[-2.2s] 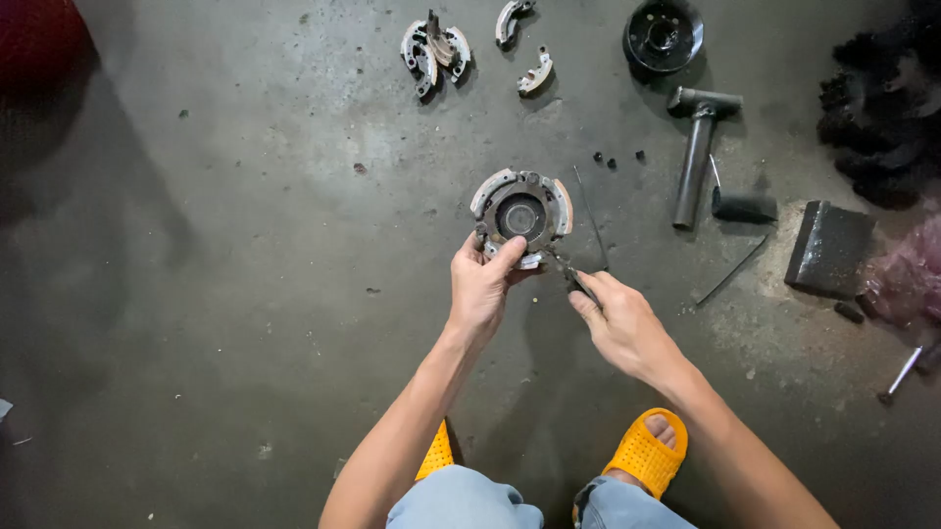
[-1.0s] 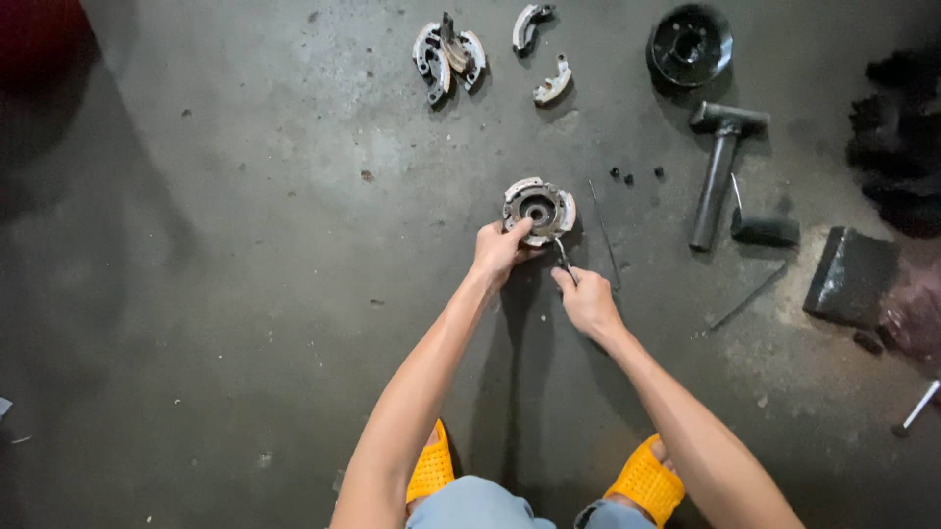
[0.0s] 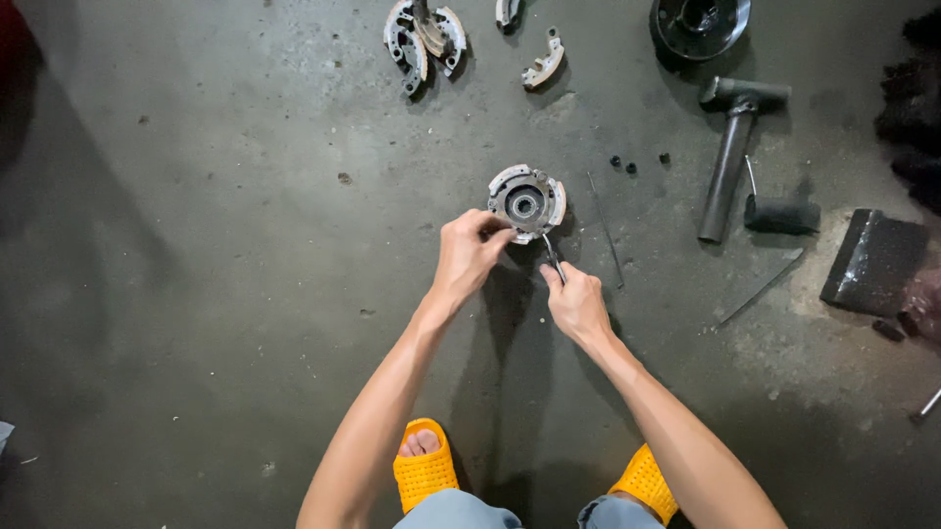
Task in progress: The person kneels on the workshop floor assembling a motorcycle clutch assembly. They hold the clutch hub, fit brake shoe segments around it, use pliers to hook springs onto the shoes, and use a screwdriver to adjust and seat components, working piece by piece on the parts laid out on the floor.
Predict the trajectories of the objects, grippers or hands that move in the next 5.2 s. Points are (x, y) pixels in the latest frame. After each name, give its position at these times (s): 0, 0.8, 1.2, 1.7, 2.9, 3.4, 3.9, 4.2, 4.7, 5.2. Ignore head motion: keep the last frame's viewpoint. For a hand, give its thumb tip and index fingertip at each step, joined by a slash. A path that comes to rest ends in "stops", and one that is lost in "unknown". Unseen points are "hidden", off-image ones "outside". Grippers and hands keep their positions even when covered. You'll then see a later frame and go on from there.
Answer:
clutch assembly with light grey shoes: (526, 204) (528, 205) (532, 205) (532, 204) (563, 209) (564, 209) (561, 205) (553, 206) (548, 207) (535, 207)
pliers: (554, 259) (556, 263) (559, 263) (558, 263) (603, 247) (608, 254) (604, 254) (594, 253) (576, 223) (608, 200)
left hand: (511, 233)/(507, 224) (539, 236)/(535, 227) (543, 248)/(541, 235) (540, 247)/(537, 226) (524, 253)/(539, 234) (526, 254)/(540, 234) (525, 251)/(540, 230) (522, 253)/(540, 231) (517, 255)/(531, 233) (511, 260)/(528, 237)
right hand: (546, 267)/(559, 282) (550, 273)/(558, 281) (553, 269)/(562, 281) (552, 271)/(560, 280) (583, 228)/(598, 236) (583, 233)/(588, 233) (576, 235)/(589, 234) (582, 236)/(592, 238) (580, 240)/(584, 230) (607, 224)/(618, 216)

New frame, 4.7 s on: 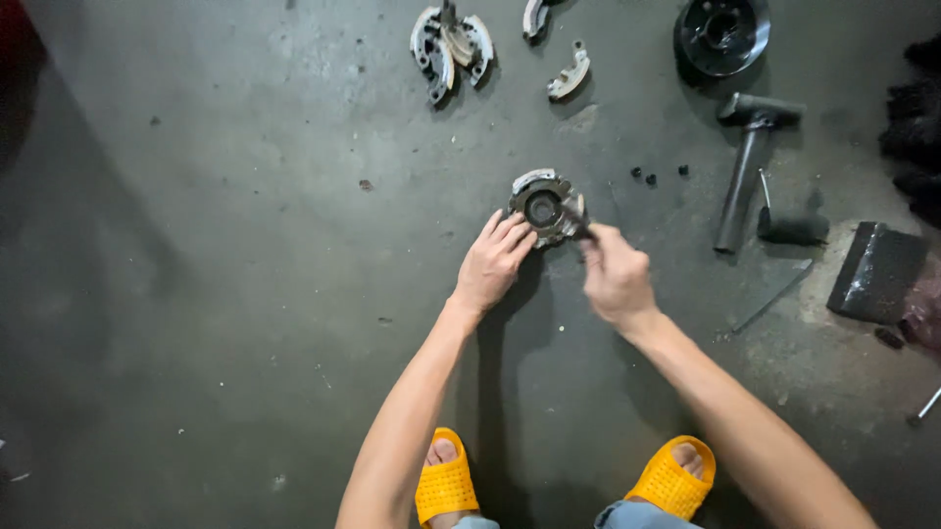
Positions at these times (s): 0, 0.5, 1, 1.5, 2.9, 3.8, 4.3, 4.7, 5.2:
clutch assembly with light grey shoes: (545, 209) (545, 212) (551, 231) (727, 39) (712, 46) stops
pliers: (578, 223) (608, 202) (610, 221) stops
dark clutch assembly: hidden hidden hidden hidden outside outside outside outside (608, 247)
left hand: (520, 255)/(533, 232) (514, 259)/(531, 236) (470, 242)/(473, 205) (529, 197)/(556, 138) (571, 160)/(585, 121) (574, 158)/(589, 115) (580, 156)/(590, 113) (575, 156)/(593, 109) (480, 219)/(495, 193)
right hand: (587, 239)/(589, 229) (610, 223)/(620, 216) (534, 265)/(533, 190) (675, 76)/outside outside outside outside outside (576, 271)/(594, 210)

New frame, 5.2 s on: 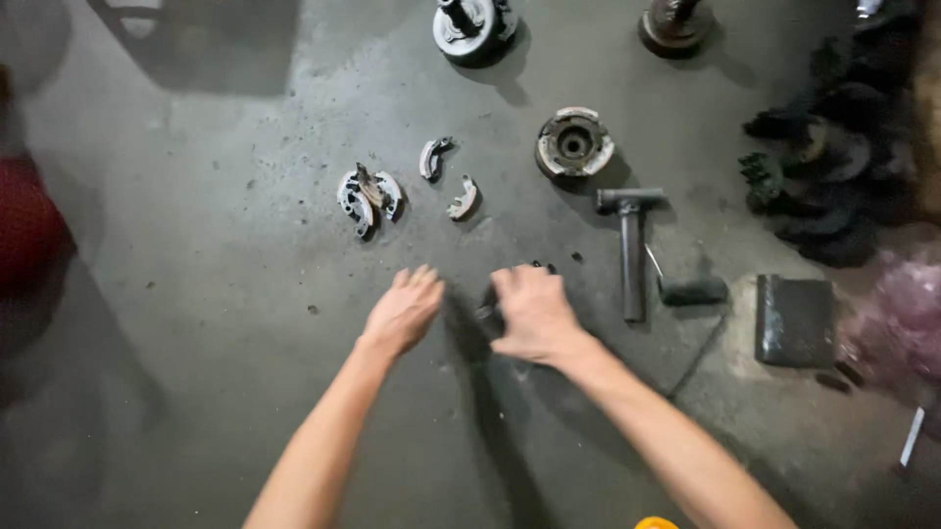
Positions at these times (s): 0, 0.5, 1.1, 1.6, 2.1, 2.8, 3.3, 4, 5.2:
dark clutch assembly: (503, 309) (454, 324) (459, 325) (472, 340) (488, 351) (494, 342) (492, 344) (479, 343) (497, 336)
screwdriver with thick black handle: (690, 289) (704, 300) (548, 333) (519, 341) (557, 307) (548, 366) (559, 355) (551, 325) (558, 365)
left hand: (423, 305)/(435, 283) (403, 361)/(388, 350) (480, 350)/(436, 296) (474, 381)/(442, 331) (479, 339)/(473, 326) (487, 323)/(483, 319) (486, 379)/(511, 313) (483, 378)/(454, 322) (489, 314)/(490, 310)
right hand: (498, 338)/(499, 282) (658, 307)/(653, 261) (528, 343)/(529, 313) (500, 342)/(491, 320) (511, 347)/(497, 326) (514, 323)/(510, 325) (534, 346)/(537, 334) (491, 340)/(486, 323) (519, 314)/(520, 318)

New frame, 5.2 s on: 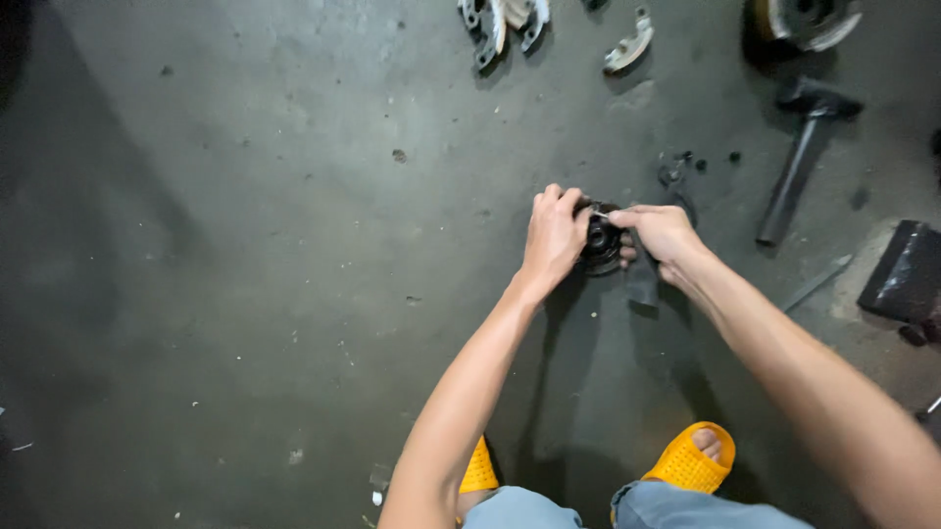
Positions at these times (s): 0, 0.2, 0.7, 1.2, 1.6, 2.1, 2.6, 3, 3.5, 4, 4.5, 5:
pliers: (675, 184) (675, 184) (675, 184) (675, 184) (675, 184) (675, 184) (675, 184) (675, 184) (713, 186) (623, 300) (622, 289) (611, 289)
dark clutch assembly: (595, 237) (600, 244) (587, 246) (593, 254) (598, 255) (599, 253) (605, 256) (611, 252) (613, 250) (595, 249) stops
screwdriver with thick black handle: (641, 276) (677, 265) (689, 243) (689, 229) (695, 211) (645, 290) (699, 236) (709, 246) stops
left hand: (587, 209)/(584, 203) (596, 246)/(599, 198) (594, 279)/(553, 229) (582, 233)/(578, 216) (592, 228)/(586, 220) (591, 227)/(588, 218) (597, 281)/(589, 224) (602, 281)/(585, 227) (594, 283)/(579, 223) (598, 287)/(586, 211) (596, 290)/(584, 214) (592, 294)/(581, 216)
right hand: (615, 214)/(612, 218) (672, 214)/(659, 226) (620, 252)/(621, 236) (616, 251)/(613, 231) (636, 252)/(617, 229) (616, 229)/(612, 236) (733, 208)/(747, 204) (824, 242)/(818, 250) (699, 193)/(719, 186) (628, 313)/(619, 329) (610, 302)/(626, 304) (602, 307)/(614, 309)

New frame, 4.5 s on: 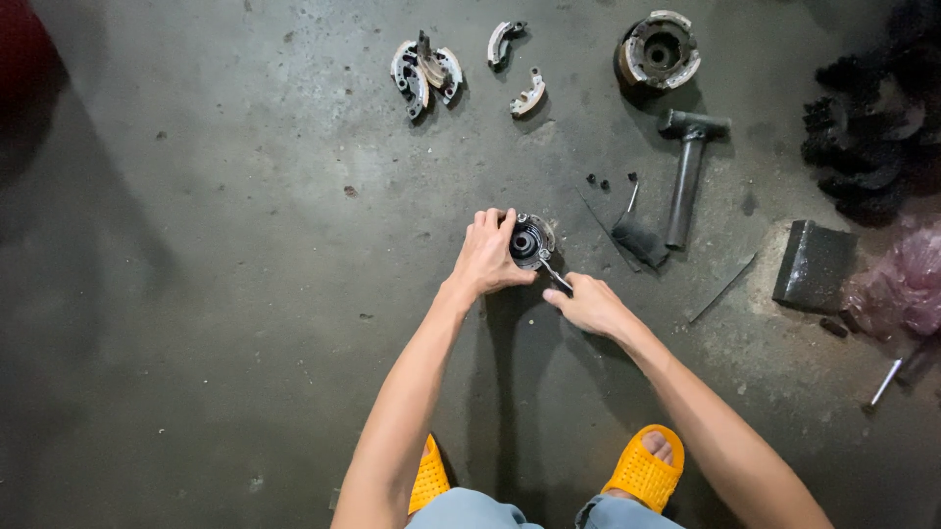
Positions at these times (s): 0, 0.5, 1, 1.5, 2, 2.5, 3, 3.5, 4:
pliers: (559, 279) (549, 280) (543, 277) (541, 281) (583, 264) (571, 279) (552, 274) stops
left hand: (528, 277)/(510, 210) (527, 282)/(509, 213) (532, 245)/(515, 243) (525, 236)/(516, 237) (549, 259)/(493, 206) (533, 275)/(509, 201) (525, 267)/(508, 214) (526, 268)/(510, 212) (534, 239)/(521, 239)
right hand: (548, 292)/(567, 296) (542, 297)/(557, 301) (544, 290)/(550, 302) (536, 294)/(546, 299) (586, 279)/(590, 290) (568, 292)/(575, 300) (550, 287)/(560, 290) (537, 283)/(553, 294) (536, 279)/(546, 287)

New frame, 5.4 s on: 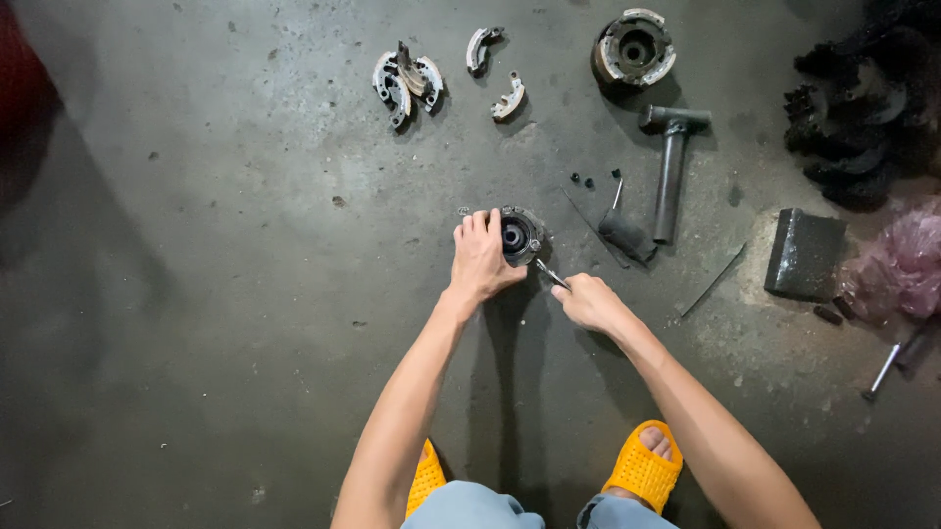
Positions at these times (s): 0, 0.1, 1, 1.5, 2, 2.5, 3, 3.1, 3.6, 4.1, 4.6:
pliers: (553, 275) (550, 272) (545, 275) (580, 238) (572, 245) stops
dark clutch assembly: (512, 237) (513, 237) (512, 242) (510, 240) (507, 245) (501, 239) (502, 242) (503, 244) (487, 257) stops
metal hammer: (670, 160) (670, 160) (670, 160) (670, 160) (674, 142) (527, 257) (548, 248) (563, 239) (566, 253) (553, 253) (530, 253)
thin black retaining ring plate: hidden hidden hidden hidden hidden hidden hidden hidden (490, 235) (451, 209) (444, 206)
left hand: (521, 266)/(494, 210) (520, 268)/(497, 211) (530, 250)/(515, 253) (444, 207)/(445, 202) (515, 289)/(481, 219) (520, 271)/(480, 209) (516, 278)/(479, 215) (511, 282)/(479, 216) (477, 220)/(473, 211) (427, 196)/(423, 190) (505, 287)/(462, 217)
right hand: (555, 290)/(566, 296) (551, 286)/(562, 295) (538, 285)/(546, 289) (591, 241)/(605, 231) (668, 199)/(669, 197) (539, 300)/(544, 254) (553, 289)/(563, 247) (566, 279)/(578, 239) (567, 294)/(574, 256) (557, 296)/(562, 261) (539, 294)/(544, 258)

